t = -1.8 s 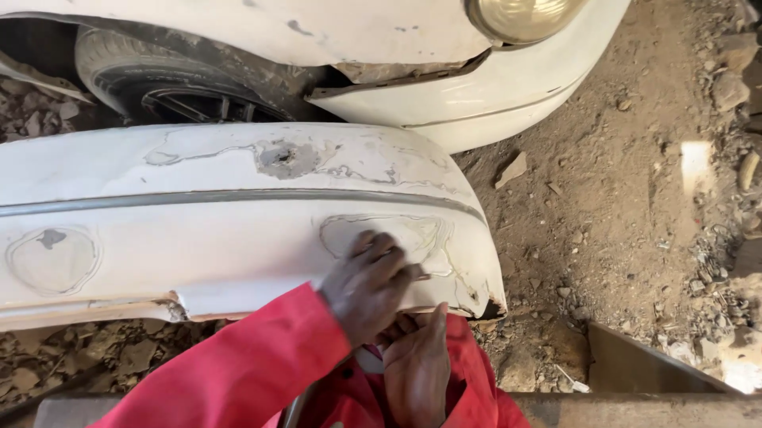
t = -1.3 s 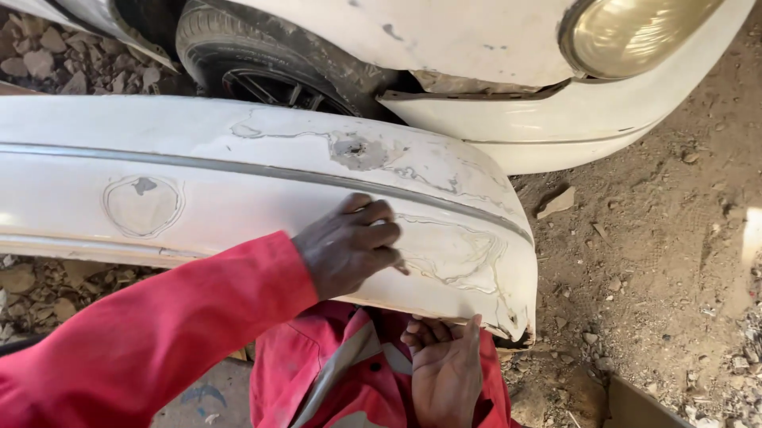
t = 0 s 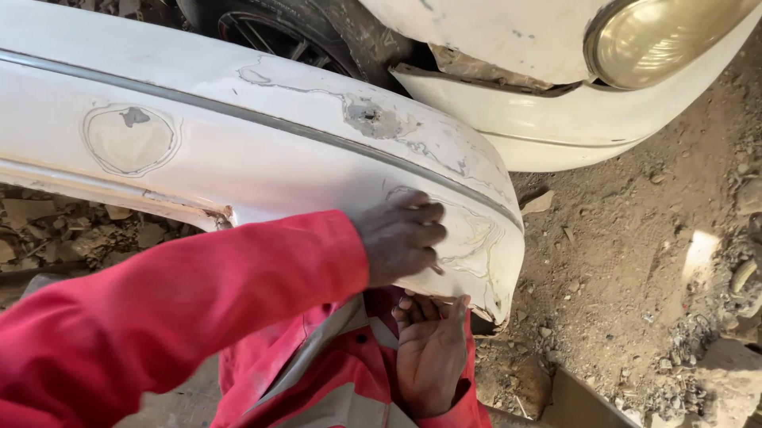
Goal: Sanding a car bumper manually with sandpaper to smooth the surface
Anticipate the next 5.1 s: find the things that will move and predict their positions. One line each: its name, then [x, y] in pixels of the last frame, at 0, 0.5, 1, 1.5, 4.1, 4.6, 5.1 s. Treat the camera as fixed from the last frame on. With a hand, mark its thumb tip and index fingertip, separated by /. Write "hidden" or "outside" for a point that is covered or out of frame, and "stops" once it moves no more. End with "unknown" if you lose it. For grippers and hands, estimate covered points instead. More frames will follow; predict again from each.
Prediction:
small folded piece of reddish sandpaper: [436, 267] [445, 269] hidden hidden [481, 375] [606, 335] [599, 324]
left hand: [434, 261]/[421, 255] [440, 262]/[424, 259] [462, 283]/[454, 275] [480, 283]/[469, 282] [476, 382]/[460, 352] [333, 328]/[351, 320] [268, 305]/[278, 295]
right hand: [469, 299]/[436, 287] [466, 296]/[432, 290] [463, 295]/[436, 282] [429, 319]/[444, 285] [492, 354]/[469, 325] [592, 324]/[589, 333] [575, 310]/[581, 320]

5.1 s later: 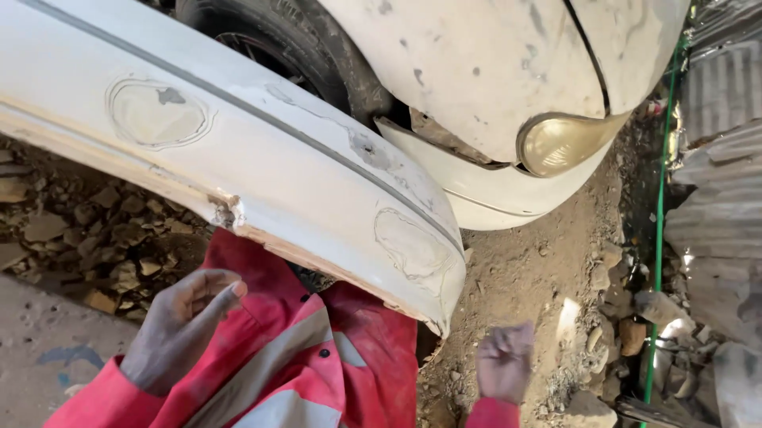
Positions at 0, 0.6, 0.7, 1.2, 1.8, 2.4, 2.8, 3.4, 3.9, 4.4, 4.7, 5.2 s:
small folded piece of reddish sandpaper: [516, 339] [471, 316] [544, 347] [514, 329] [490, 306] [448, 284] [415, 281] [408, 277] [396, 274] [386, 266] [368, 231] [361, 231]
left hand: [237, 289]/[242, 284] [191, 291]/[204, 285] [192, 298]/[211, 291] [244, 277]/[246, 273] [255, 285]/[259, 272] [379, 306]/[376, 298] [364, 277]/[367, 278] [359, 284]/[368, 279] [352, 279]/[361, 284] stops
right hand: [498, 326]/[503, 336] [494, 318]/[501, 320] [515, 330]/[526, 332] [489, 322]/[497, 319] [496, 311]/[498, 307] [448, 287]/[449, 279] [409, 282]/[410, 273] [402, 275]/[405, 270] [389, 265]/[388, 263] [379, 254]/[377, 252] [363, 223]/[362, 223] [360, 227]/[355, 221]

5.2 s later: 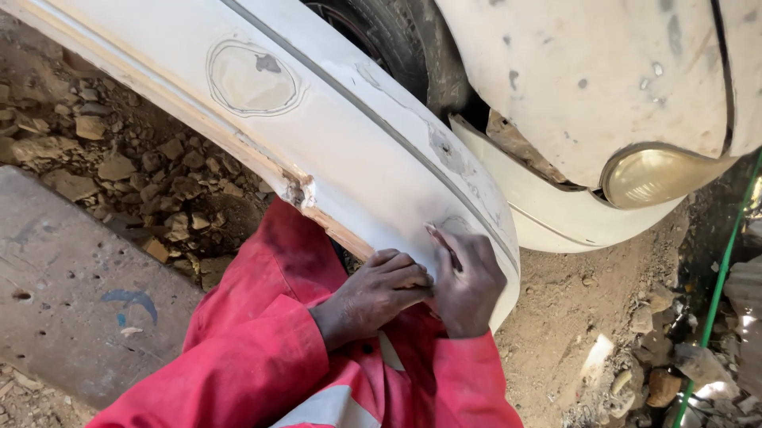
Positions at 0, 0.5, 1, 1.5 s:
small folded piece of reddish sandpaper: [441, 241] [448, 257] [448, 258] [528, 396]
left hand: [423, 294]/[430, 297] [421, 299]/[433, 294] [425, 303]/[437, 297] [489, 406]/[494, 362]
right hand: [439, 236]/[436, 230] [449, 250]/[446, 243] [451, 256]/[450, 247] [522, 397]/[528, 387]

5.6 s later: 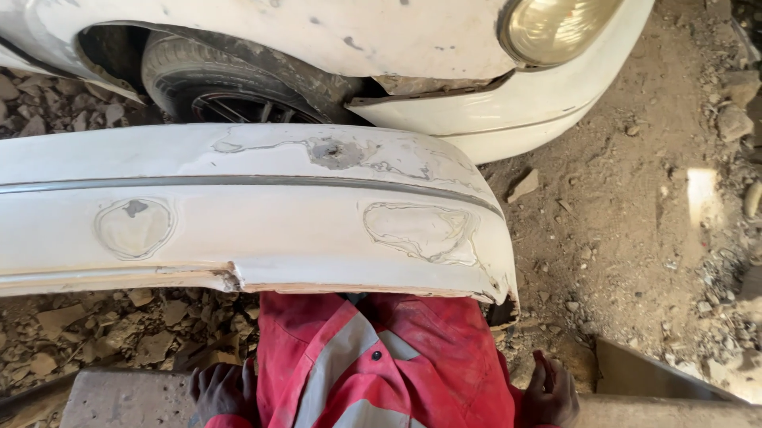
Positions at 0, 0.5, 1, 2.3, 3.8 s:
small folded piece of reddish sandpaper: [542, 360] [541, 363] [561, 330] [406, 208] [418, 216]
right hand: [537, 358]/[542, 361] [540, 367]/[543, 365] [556, 324]/[556, 326] [415, 207]/[411, 201] [421, 214]/[417, 208]

